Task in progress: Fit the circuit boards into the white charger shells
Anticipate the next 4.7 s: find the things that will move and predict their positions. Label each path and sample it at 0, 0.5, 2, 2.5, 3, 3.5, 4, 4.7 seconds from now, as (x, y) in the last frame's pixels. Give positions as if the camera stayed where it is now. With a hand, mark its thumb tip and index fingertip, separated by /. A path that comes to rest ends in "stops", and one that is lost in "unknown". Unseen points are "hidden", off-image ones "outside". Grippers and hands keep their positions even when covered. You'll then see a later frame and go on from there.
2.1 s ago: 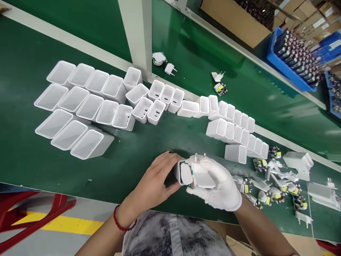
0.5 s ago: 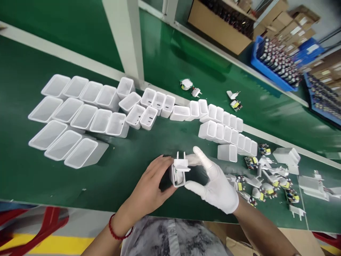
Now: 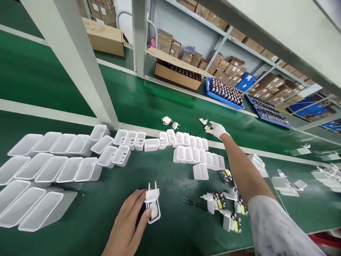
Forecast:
white charger shell: (153, 212) (153, 212) (156, 213) (152, 211) (155, 206) (156, 208) (157, 204) (193, 195)
circuit board with white plug cap: (153, 201) (152, 201) (153, 201) (157, 199) (165, 203) (149, 213) (149, 209) (197, 177)
circuit board with white plug cap: (207, 127) (224, 155) hidden hidden hidden hidden hidden hidden
left hand: (146, 208)/(148, 192) (146, 208)/(149, 191) (157, 224)/(156, 197) (134, 226)/(132, 202) (120, 226)/(120, 206) (155, 216)/(148, 195) (154, 210)/(150, 193) (182, 218)/(176, 187)
right hand: (205, 126)/(207, 124) (217, 142)/(218, 137) (158, 221)/(151, 205) (161, 219)/(151, 210) (158, 217)/(147, 206) (152, 205)/(148, 190) (158, 198)/(154, 183) (197, 179)/(184, 175)

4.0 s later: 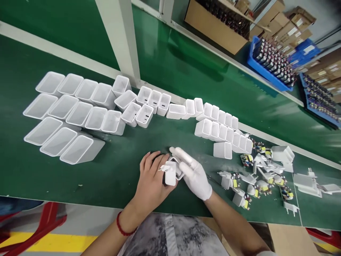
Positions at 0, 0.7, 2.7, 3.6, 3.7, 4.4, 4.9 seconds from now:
white charger shell: (177, 169) (228, 175) (278, 133) stops
circuit board with white plug cap: (171, 171) (237, 157) (286, 126) stops
white charger shell: (204, 129) (204, 129) (169, 163) (166, 166) (166, 166) (167, 167) (169, 169)
circuit board with white plug cap: hidden hidden (267, 184) (176, 167) (174, 166) (173, 164) (165, 161)
left hand: (173, 173)/(171, 158) (206, 188)/(207, 159) (175, 172)/(173, 151) (164, 175)/(164, 151) (164, 175)/(164, 151) (163, 175)/(165, 152) (166, 175)/(166, 153)
right hand: (182, 164)/(177, 150) (231, 157)/(213, 149) (270, 203)/(249, 161) (171, 176)/(167, 166) (171, 176)/(167, 164) (169, 180)/(168, 157) (176, 173)/(177, 156)

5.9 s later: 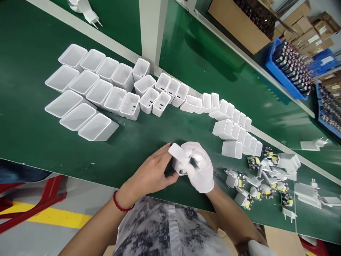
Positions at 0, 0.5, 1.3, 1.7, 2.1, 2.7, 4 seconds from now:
white charger shell: (179, 166) (178, 166) (189, 166) (182, 156) (177, 159) (176, 158) (175, 161)
circuit board with white plug cap: (181, 156) (179, 155) (198, 165) (229, 154) (197, 151) (186, 153) (176, 151)
left hand: (176, 169)/(181, 150) (175, 168)/(182, 149) (193, 161)/(194, 152) (193, 170)/(185, 144) (188, 173)/(182, 144) (177, 167)/(178, 144) (176, 165)/(178, 154)
right hand: (181, 160)/(183, 162) (181, 162)/(181, 157) (201, 164)/(196, 160) (236, 147)/(235, 140) (201, 146)/(194, 130) (189, 171)/(196, 132) (183, 164)/(179, 137)

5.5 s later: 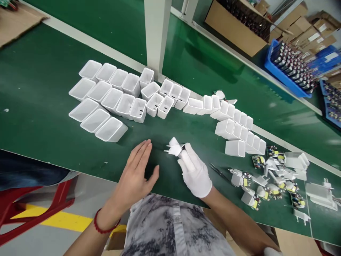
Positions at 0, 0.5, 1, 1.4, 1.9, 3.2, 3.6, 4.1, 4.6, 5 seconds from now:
white charger shell: (180, 154) (180, 154) (184, 154) (188, 156) (290, 121) hidden (305, 136) stops
circuit board with white plug cap: (175, 148) (171, 152) (171, 155) (176, 152) (297, 114) hidden (307, 129) stops
white charger shell: (235, 148) (235, 148) (235, 148) (235, 148) (235, 148) (175, 150) (172, 153) (170, 153) stops
circuit board with white plug cap: (222, 96) (222, 96) (222, 96) (222, 96) (222, 96) (279, 117) (187, 152) (175, 151) (174, 149) (172, 149)
left hand: (159, 166)/(158, 143) (163, 165)/(160, 141) (170, 159)/(173, 147) (177, 158)/(180, 152) (207, 156)/(210, 141) (176, 158)/(172, 138) (172, 162)/(170, 141) stops
right hand: (185, 164)/(184, 151) (184, 162)/(185, 147) (181, 152)/(175, 142) (184, 165)/(179, 144) (297, 121)/(300, 112) (258, 136)/(258, 114) (192, 162)/(192, 141) (185, 160)/(183, 155) (179, 157)/(182, 151) (180, 157)/(179, 154)

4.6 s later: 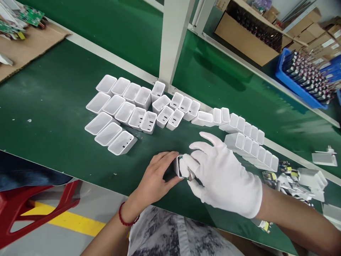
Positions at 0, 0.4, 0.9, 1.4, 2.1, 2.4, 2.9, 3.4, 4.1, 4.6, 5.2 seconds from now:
white charger shell: (179, 166) (179, 166) (177, 165) (189, 177) (206, 185) (208, 185) (203, 180) (194, 184) (192, 184) (187, 178) (180, 173)
circuit board with white plug cap: (185, 167) (183, 167) (183, 164) (197, 169) (205, 174) (202, 178) (200, 170) (195, 174) (196, 172) (190, 168) (180, 169)
left hand: (181, 176)/(180, 154) (181, 176)/(180, 155) (181, 176)/(180, 155) (188, 182)/(191, 165) (198, 177)/(201, 164) (201, 178)/(204, 164) (190, 170)/(195, 161) (186, 170)/(191, 163) (185, 169)/(189, 160) (177, 176)/(184, 166) (167, 175)/(174, 169)
right hand: (189, 174)/(192, 168) (190, 174)/(189, 170) (180, 177)/(176, 163) (189, 181)/(194, 157) (199, 189)/(191, 176) (201, 186)/(191, 164) (197, 179)/(190, 168) (190, 177)/(186, 160) (191, 178)/(189, 165) (189, 180)/(186, 173) (186, 177)/(180, 164)

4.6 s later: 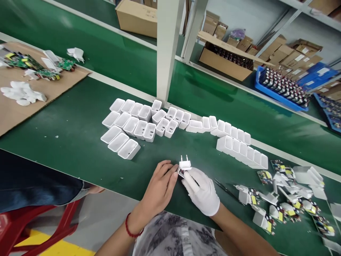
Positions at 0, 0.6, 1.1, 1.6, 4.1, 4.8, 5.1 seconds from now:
white charger shell: (183, 174) (173, 168) (249, 115) (260, 119) (308, 142) stops
circuit board with white plug cap: (185, 166) (175, 166) (292, 99) (287, 110) (318, 138) stops
white charger shell: (225, 144) (225, 144) (225, 144) (225, 144) (192, 177) (183, 168) (180, 170)
circuit board with white plug cap: (248, 196) (248, 196) (248, 196) (248, 196) (253, 178) (205, 165) (203, 164)
left hand: (175, 174)/(181, 166) (167, 174)/(173, 170) (168, 173)/(170, 170) (169, 170)/(169, 170) (194, 185)/(193, 165) (185, 175)/(181, 157) (187, 174)/(176, 171)
right hand: (187, 178)/(182, 172) (183, 176)/(177, 165) (249, 119)/(252, 115) (254, 117)/(256, 118) (250, 184)/(243, 170) (206, 175)/(214, 147) (205, 172)/(213, 146)

